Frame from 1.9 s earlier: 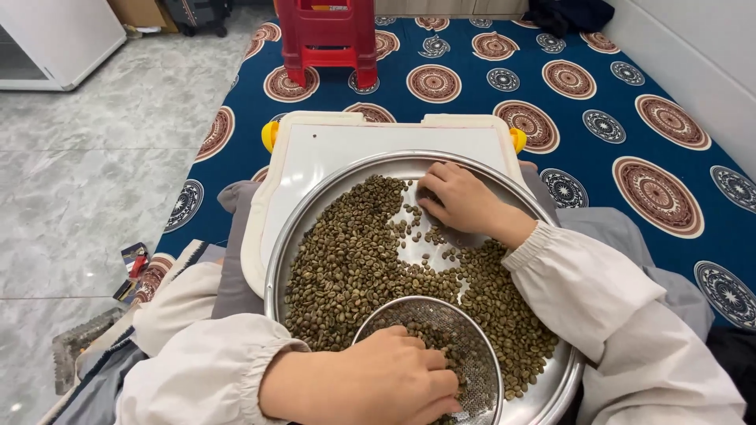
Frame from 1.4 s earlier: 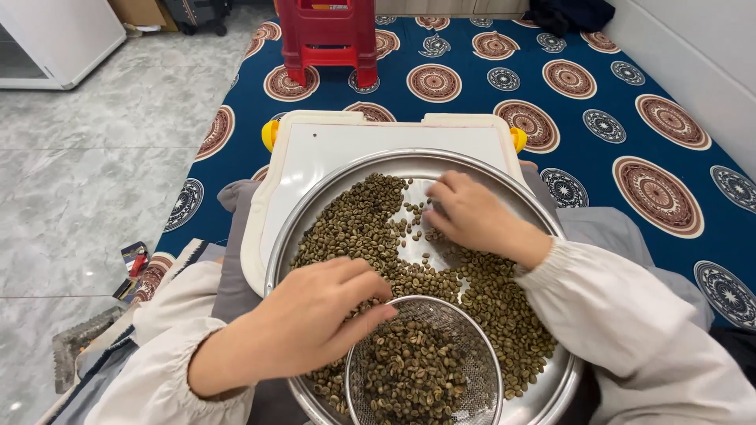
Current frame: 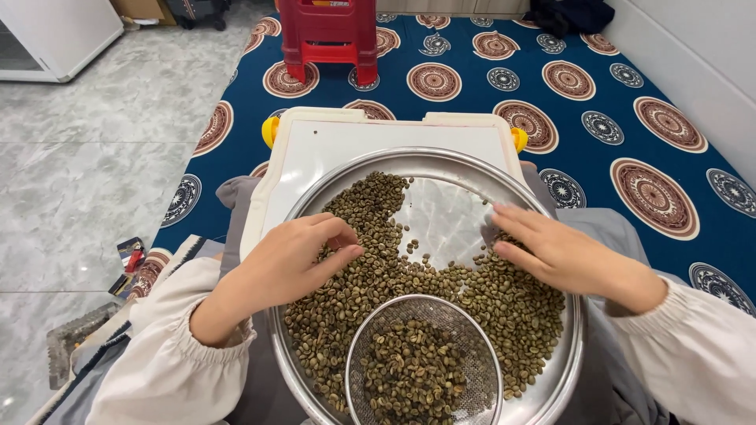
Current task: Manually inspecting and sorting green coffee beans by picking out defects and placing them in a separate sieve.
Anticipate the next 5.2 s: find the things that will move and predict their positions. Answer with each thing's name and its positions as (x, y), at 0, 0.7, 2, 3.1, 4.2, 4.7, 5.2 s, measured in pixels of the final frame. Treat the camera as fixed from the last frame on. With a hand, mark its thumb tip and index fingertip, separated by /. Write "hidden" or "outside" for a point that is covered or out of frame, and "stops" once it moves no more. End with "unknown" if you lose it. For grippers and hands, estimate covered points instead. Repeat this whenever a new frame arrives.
left hand: (352, 249)/(352, 246) (391, 201)/(385, 169) (403, 183)/(407, 178) (404, 187)/(408, 187) (407, 190)/(411, 189) (407, 195)/(406, 194) (405, 187)/(405, 187)
right hand: (499, 246)/(493, 215) (470, 202)/(460, 171) (429, 198)/(426, 193) (439, 179)/(429, 172) (432, 190)/(429, 186) (428, 196)/(426, 190) (446, 167)/(448, 181)

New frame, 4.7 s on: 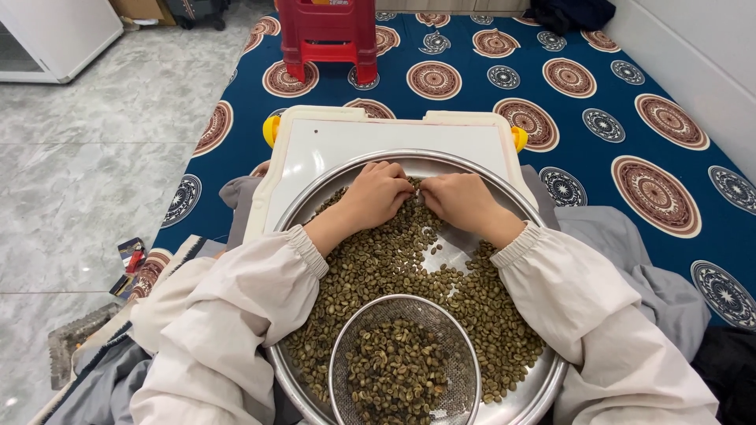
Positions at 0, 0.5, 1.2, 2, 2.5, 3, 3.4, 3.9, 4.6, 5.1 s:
left hand: (407, 195)/(407, 193) (405, 186)/(405, 187) (405, 180)/(408, 178) (400, 201)/(409, 198) (410, 207)/(411, 206) (414, 182)/(412, 181) (417, 201)/(423, 203) (425, 199)/(417, 193) (424, 210)/(427, 208) (426, 200)/(420, 201)
right hand: (429, 196)/(427, 190) (446, 167)/(448, 180) (442, 174)/(440, 182) (431, 188)/(426, 187) (433, 208)/(426, 205) (429, 190)/(426, 192) (449, 180)/(439, 181) (448, 193)/(442, 186) (449, 176)/(447, 186) (443, 209)/(437, 205)

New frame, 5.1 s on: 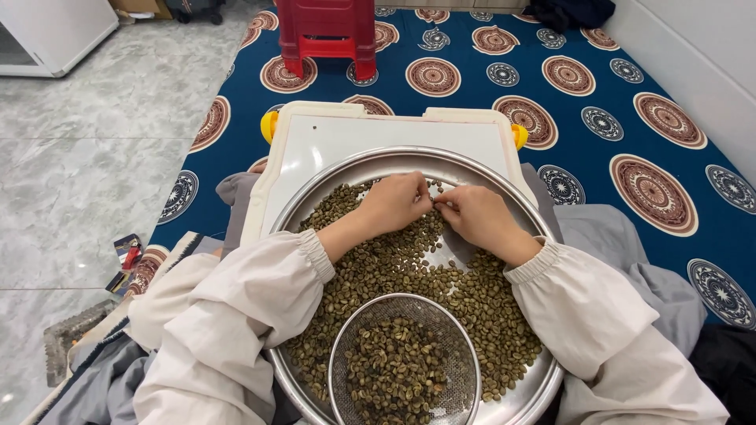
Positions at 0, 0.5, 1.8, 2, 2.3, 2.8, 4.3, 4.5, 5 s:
left hand: (426, 198)/(420, 199) (422, 192)/(428, 200) (417, 191)/(421, 203) (417, 212)/(423, 209) (422, 213)/(425, 209) (406, 199)/(408, 212) (431, 223)/(430, 230) (423, 216)/(426, 230) (433, 229)/(431, 232)
right hand: (442, 207)/(436, 203) (471, 165)/(460, 170) (438, 215)/(433, 211) (441, 207)/(435, 205) (465, 202)/(454, 207) (437, 234)/(430, 230) (453, 240)/(446, 236) (455, 222)/(446, 227) (472, 216)/(456, 214)

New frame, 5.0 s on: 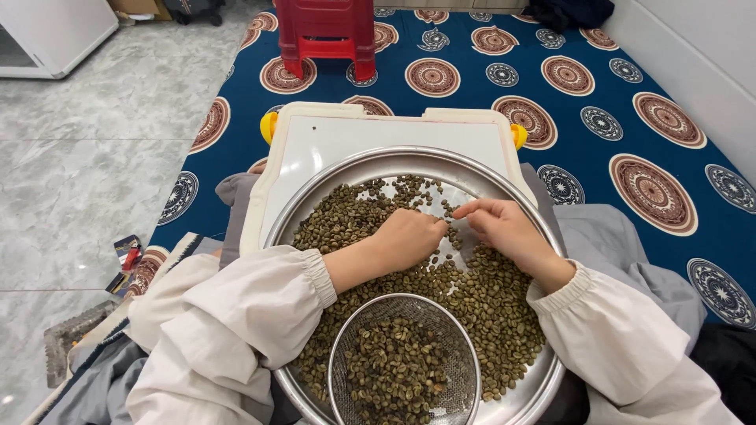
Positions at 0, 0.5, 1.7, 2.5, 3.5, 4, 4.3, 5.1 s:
left hand: (433, 231)/(430, 234) (416, 204)/(419, 208) (425, 234)/(432, 236) (428, 245)/(436, 245) (420, 209)/(422, 218) (410, 198)/(416, 208) (398, 189)/(403, 201) (396, 225)/(401, 221)
right hand: (472, 219)/(456, 217) (465, 236)/(456, 233) (464, 239)/(454, 235) (464, 246)/(455, 244) (456, 257)/(455, 254) (474, 188)/(460, 189) (454, 210)/(447, 208) (452, 176)/(445, 175)

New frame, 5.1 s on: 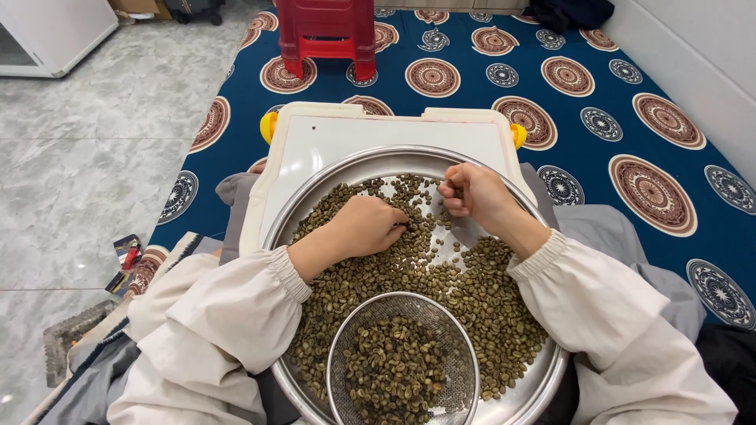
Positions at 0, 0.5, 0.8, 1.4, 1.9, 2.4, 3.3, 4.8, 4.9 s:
small handful of coffee beans: (457, 191) (458, 197) (458, 201) (458, 208) hidden hidden hidden (469, 223) hidden
left hand: (396, 225)/(401, 220) (405, 229)/(409, 222) (407, 226)/(410, 223) (391, 204)/(392, 216) (403, 232)/(407, 233) (396, 203)/(396, 206) (413, 237)/(412, 235) (394, 194)/(413, 200) (404, 203)/(412, 217)
right hand: (452, 175)/(446, 174) (428, 231)/(422, 224) (428, 228)/(423, 224) (458, 194)/(445, 196) (428, 231)/(422, 227) (429, 226)/(420, 223) (440, 238)/(427, 235) (461, 214)/(454, 222) (450, 232)/(436, 238)

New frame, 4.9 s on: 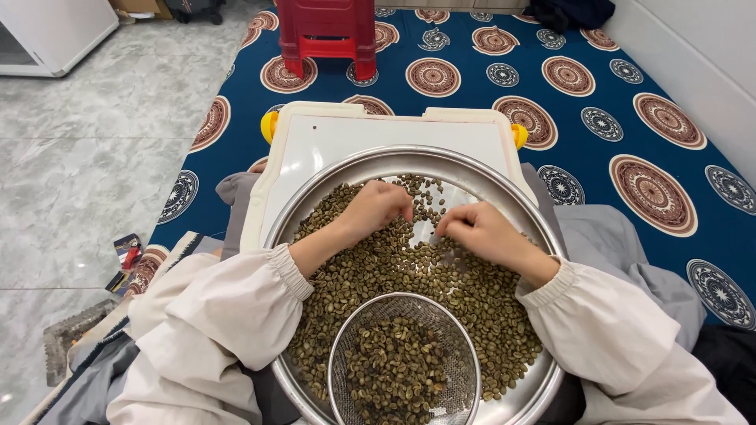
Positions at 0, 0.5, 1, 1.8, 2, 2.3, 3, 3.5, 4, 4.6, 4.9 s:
left hand: (404, 203)/(412, 217) (413, 238)/(418, 238) (417, 235)/(418, 227) (414, 243)/(415, 241) (416, 244)/(417, 241) (415, 240)/(417, 238) (418, 237)/(417, 233) (417, 225)/(415, 220) (402, 195)/(405, 199) (412, 220)/(417, 219) (414, 219)/(412, 221)
right hand: (450, 232)/(436, 239) (441, 241)/(437, 239) (447, 236)/(443, 230) (446, 238)/(443, 236) (446, 235)/(444, 232) (444, 243)/(448, 242) (446, 242)/(435, 237) (438, 239)/(434, 237) (453, 201)/(447, 206) (437, 229)/(434, 225) (454, 200)/(446, 203)

